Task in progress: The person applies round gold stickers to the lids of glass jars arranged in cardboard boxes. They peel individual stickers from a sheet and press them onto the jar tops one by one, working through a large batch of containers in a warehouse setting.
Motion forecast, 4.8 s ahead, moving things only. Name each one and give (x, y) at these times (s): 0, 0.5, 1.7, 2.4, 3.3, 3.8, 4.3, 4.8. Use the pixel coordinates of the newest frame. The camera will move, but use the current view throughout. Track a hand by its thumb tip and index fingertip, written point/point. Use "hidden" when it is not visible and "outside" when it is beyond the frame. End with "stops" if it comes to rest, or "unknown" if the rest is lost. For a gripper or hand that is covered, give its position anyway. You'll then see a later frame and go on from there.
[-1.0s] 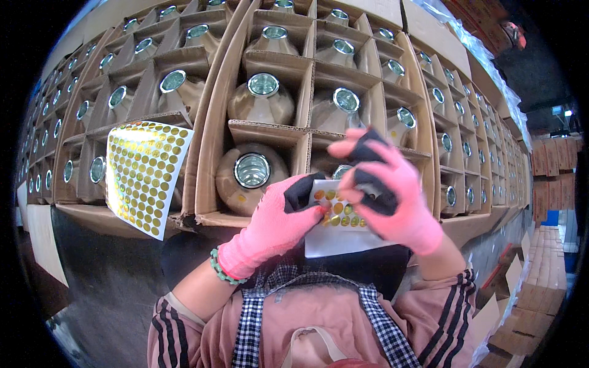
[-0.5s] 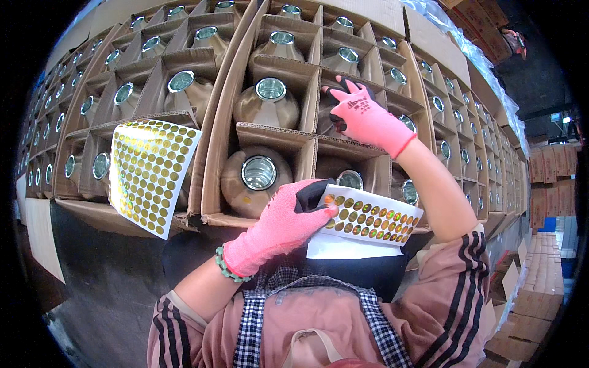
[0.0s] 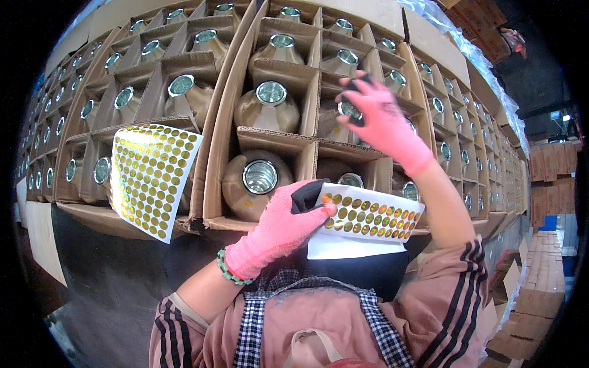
partly used sheet of round gold stickers: (364, 221) (356, 202) (356, 208) (348, 203) (356, 226) (355, 225) (355, 232) (356, 230)
left hand: (333, 208)/(331, 195) (321, 202)/(317, 186) (311, 202)/(308, 181) (293, 196)/(293, 190) (320, 220)/(315, 202) (310, 204)/(309, 194) stops
right hand: (347, 118)/(347, 99) (394, 198)/(403, 189) (392, 216)/(401, 194) (385, 227)/(394, 213) (396, 222)/(411, 199) (395, 208)/(395, 198) (397, 210)/(398, 202) (400, 208)/(410, 195)

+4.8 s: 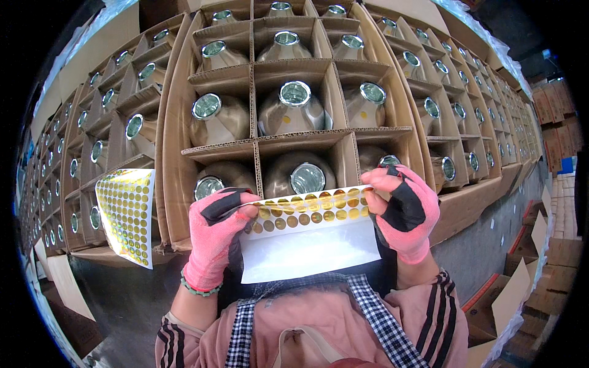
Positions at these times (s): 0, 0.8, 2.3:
partly used sheet of round gold stickers: (310, 232) (305, 248) (299, 212)
left hand: (255, 210)/(255, 200) (281, 221)/(284, 211) (248, 192)/(250, 184)
right hand: (366, 195)/(372, 179) (335, 127)/(334, 118) (349, 167)/(352, 152)

